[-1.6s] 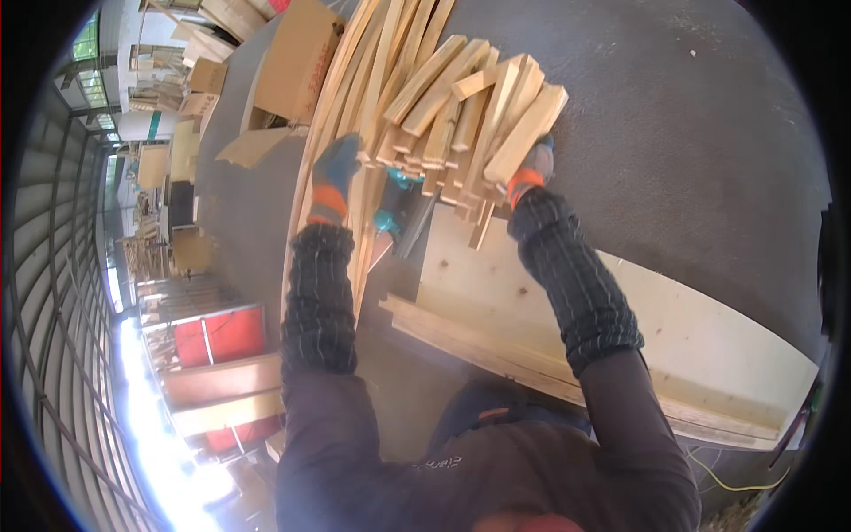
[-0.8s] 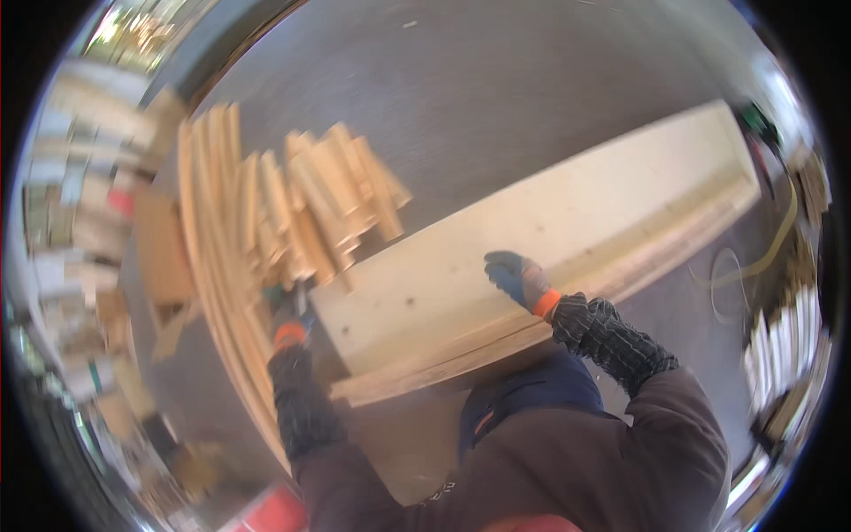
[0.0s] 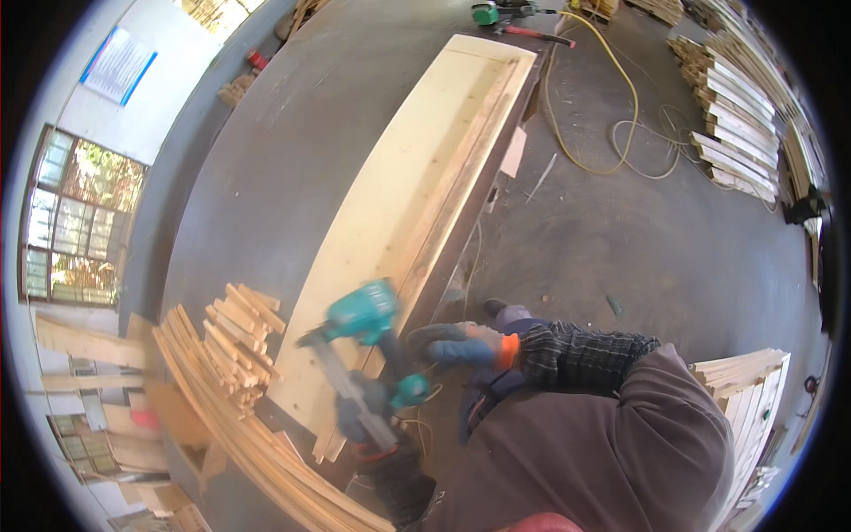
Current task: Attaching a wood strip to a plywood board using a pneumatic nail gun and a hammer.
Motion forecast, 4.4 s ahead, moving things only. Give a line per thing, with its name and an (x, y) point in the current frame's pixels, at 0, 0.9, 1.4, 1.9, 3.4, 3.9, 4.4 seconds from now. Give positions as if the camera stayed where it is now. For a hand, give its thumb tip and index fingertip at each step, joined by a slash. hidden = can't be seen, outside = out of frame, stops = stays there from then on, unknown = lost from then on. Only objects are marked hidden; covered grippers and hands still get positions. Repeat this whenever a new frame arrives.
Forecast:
teal pneumatic nail gun: (366, 339) (658, 134) (592, 47) (525, 40) (509, 32) (487, 57) (480, 62)
yellow air hose: (625, 86) (625, 86) (625, 86) (625, 86) (625, 86) (625, 86) (609, 63)
left hand: (347, 398)/(355, 371) (607, 139)/(604, 142) (586, 79)/(562, 60) (531, 68)/(506, 59) (502, 48)/(501, 60) (482, 70)/(491, 80) (468, 74)/(474, 79)
right hand: (435, 350)/(418, 338) (672, 137)/(651, 134) (595, 44)/(584, 47) (529, 42)/(525, 46) (524, 46)/(526, 46) (541, 23)/(541, 17) (544, 34)/(542, 36)

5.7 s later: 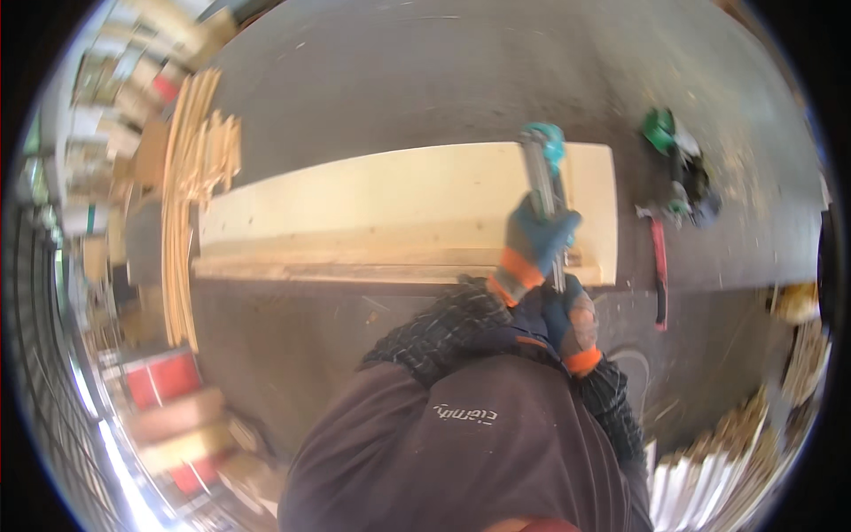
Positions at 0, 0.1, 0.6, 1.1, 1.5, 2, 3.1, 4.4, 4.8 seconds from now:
teal pneumatic nail gun: (543, 166) (533, 167) (511, 175) (535, 171) (549, 176) (502, 170) (532, 189) (561, 184) (576, 187)
yellow air hose: hidden hidden (589, 295) (562, 265) (562, 264) (543, 248) (606, 301) (616, 314) (637, 321)
left hand: (572, 213)/(564, 209) (571, 213)/(558, 207) (521, 204)/(522, 210) (507, 209)/(511, 208) (523, 234)/(521, 229) (481, 226)/(478, 233) (540, 216)/(540, 225) (571, 219)/(557, 196) (561, 226)/(558, 228)
right hand: (551, 293)/(552, 281) (543, 282)/(544, 278) (533, 286)/(535, 274) (555, 272)/(557, 269) (548, 268)/(547, 267) (531, 259)/(532, 253) (530, 262)/(551, 239) (543, 283)/(551, 270) (536, 286)/(532, 268)

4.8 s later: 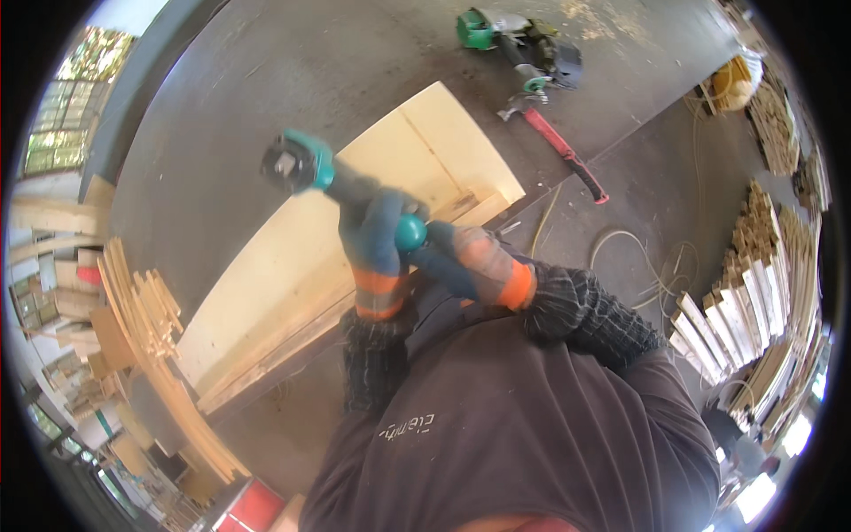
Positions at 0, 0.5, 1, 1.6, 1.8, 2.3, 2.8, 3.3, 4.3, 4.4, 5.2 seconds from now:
teal pneumatic nail gun: (326, 176) (351, 227) (376, 218) (322, 247) (315, 260) (343, 236) (531, 72) (499, 121) stops
red-handled claw hammer: (555, 144) (543, 142) (538, 106) (551, 24) (544, 31) stops
yellow air hose: (544, 223) (554, 264) (563, 241) (507, 236) (491, 244) (491, 287) (512, 292) (536, 297) stops
long curved wood strip: (326, 309) (326, 309) (326, 309) (326, 309) (326, 309) (326, 309) (320, 307) (315, 312) (284, 316) (289, 312) (220, 195)
left hand: (392, 197)/(393, 199) (363, 231)/(365, 233) (379, 236)/(383, 239) (379, 245)/(382, 249) (390, 224)/(394, 228) (450, 201)/(441, 192) (329, 298)/(322, 311) (321, 306)/(319, 329) (279, 325)/(274, 311) (279, 318)/(274, 306) (242, 228)/(241, 212)
right hand: (418, 260)/(410, 245) (570, 186)/(581, 173) (543, 141)/(544, 146) (560, 26)/(562, 12) (492, 176)/(469, 140) (458, 213)/(446, 189) (563, 83)/(572, 80) (473, 208)/(455, 182) (503, 128)/(502, 133) (509, 123)/(506, 126) (493, 102)/(488, 95)

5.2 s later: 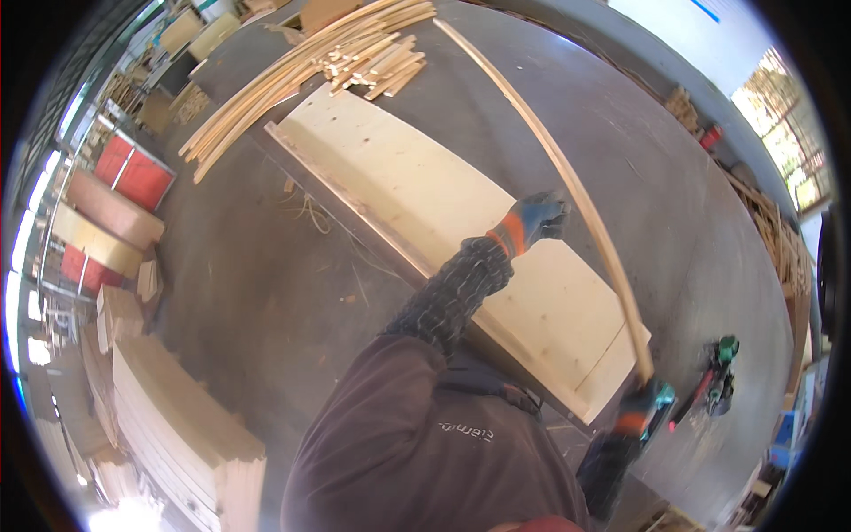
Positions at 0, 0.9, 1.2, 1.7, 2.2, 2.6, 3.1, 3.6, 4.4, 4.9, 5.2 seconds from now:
curved plywood board: (459, 206) (459, 206) (488, 246) (485, 221) (487, 204) (495, 215) (508, 221) (512, 263) (479, 236) (479, 229) (509, 269)
long curved wood strip: (569, 176) (673, 213) stops
long straight wood strip: (419, 263) (446, 295) (454, 286) (440, 294) (442, 268) (449, 272) (460, 280) (465, 299) (443, 281) (440, 278) (457, 304)
left hand: (553, 207)/(559, 201) (440, 264)/(414, 269) (443, 262)/(425, 264) (436, 280)/(425, 281) (449, 259)/(410, 251) (453, 260)/(414, 254) (442, 251)/(425, 251) (442, 271)/(446, 271) (452, 284)/(462, 280) (449, 292)/(454, 294) (426, 255)/(424, 266)
right hand: (646, 380)/(648, 373) (595, 408)/(604, 405) (626, 393)/(632, 387) (650, 378)/(652, 376) (661, 371)/(661, 363) (668, 370)/(668, 362) (688, 369)/(682, 351) (645, 380)/(645, 375) (607, 399)/(626, 385) (596, 407)/(618, 384) (591, 406)/(618, 392)

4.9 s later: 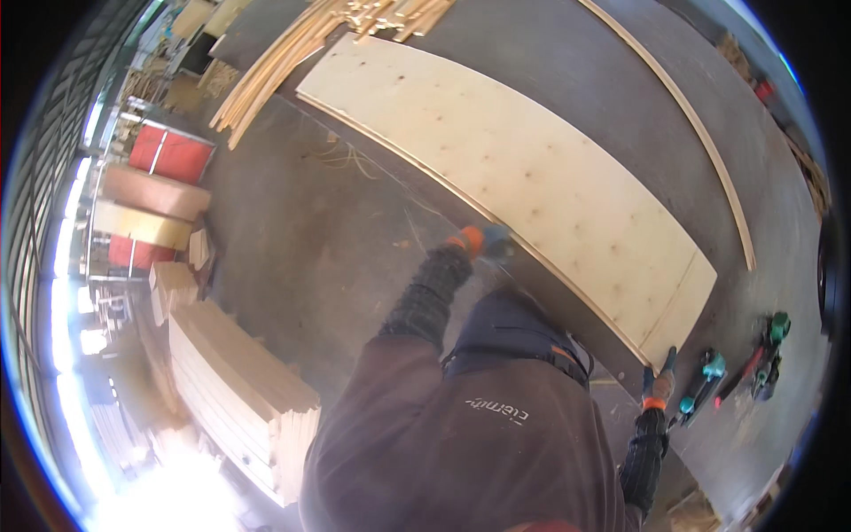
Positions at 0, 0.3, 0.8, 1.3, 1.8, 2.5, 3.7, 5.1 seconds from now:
red-handled claw hammer: (745, 371) (745, 371) (745, 371) (745, 371) (745, 365) (733, 382) (652, 408) (637, 404)
curved plywood board: (532, 166) (558, 208) (560, 213) (569, 209) (571, 220) stops
long straight wood strip: (492, 219) (511, 247) (535, 258) (547, 264) (561, 280) stops
left hand: (501, 234)/(507, 237) (475, 195)/(474, 206) (476, 192)/(470, 204) (518, 211)/(509, 204) (614, 344)/(647, 320) (615, 342)/(644, 320) (617, 337)/(645, 320) (618, 334)/(645, 322)
right hand: (649, 369)/(673, 347) (645, 367)/(672, 356) (644, 360)/(654, 362) (653, 359)/(663, 364) (716, 394)/(723, 404) (707, 401)/(709, 393) (625, 414)/(619, 415) (625, 416)/(629, 415)

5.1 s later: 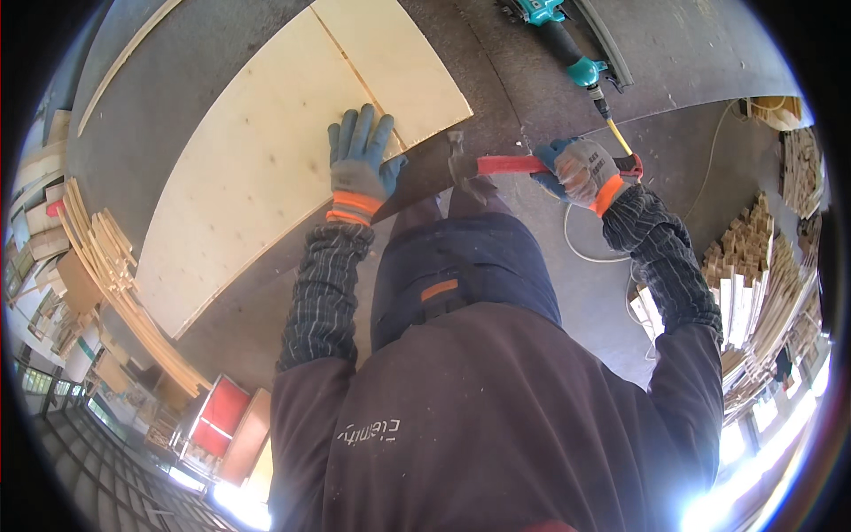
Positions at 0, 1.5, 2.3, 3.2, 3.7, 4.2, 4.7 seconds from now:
teal pneumatic nail gun: (565, 33) (565, 33) (565, 33) (565, 33) (551, 17) (572, 23) (498, 129)
red-handled claw hammer: (519, 165) (542, 134) (523, 85) stops
yellow air hose: (621, 138) (621, 138) (621, 138) (621, 138) (621, 138) (616, 177) (561, 295)
right hand: (542, 172)/(548, 162) (551, 142)/(527, 165) (473, 113)/(459, 95) (469, 121)/(466, 101) (546, 60)/(559, 37) (568, 41)/(572, 24) (517, 167)/(506, 150)

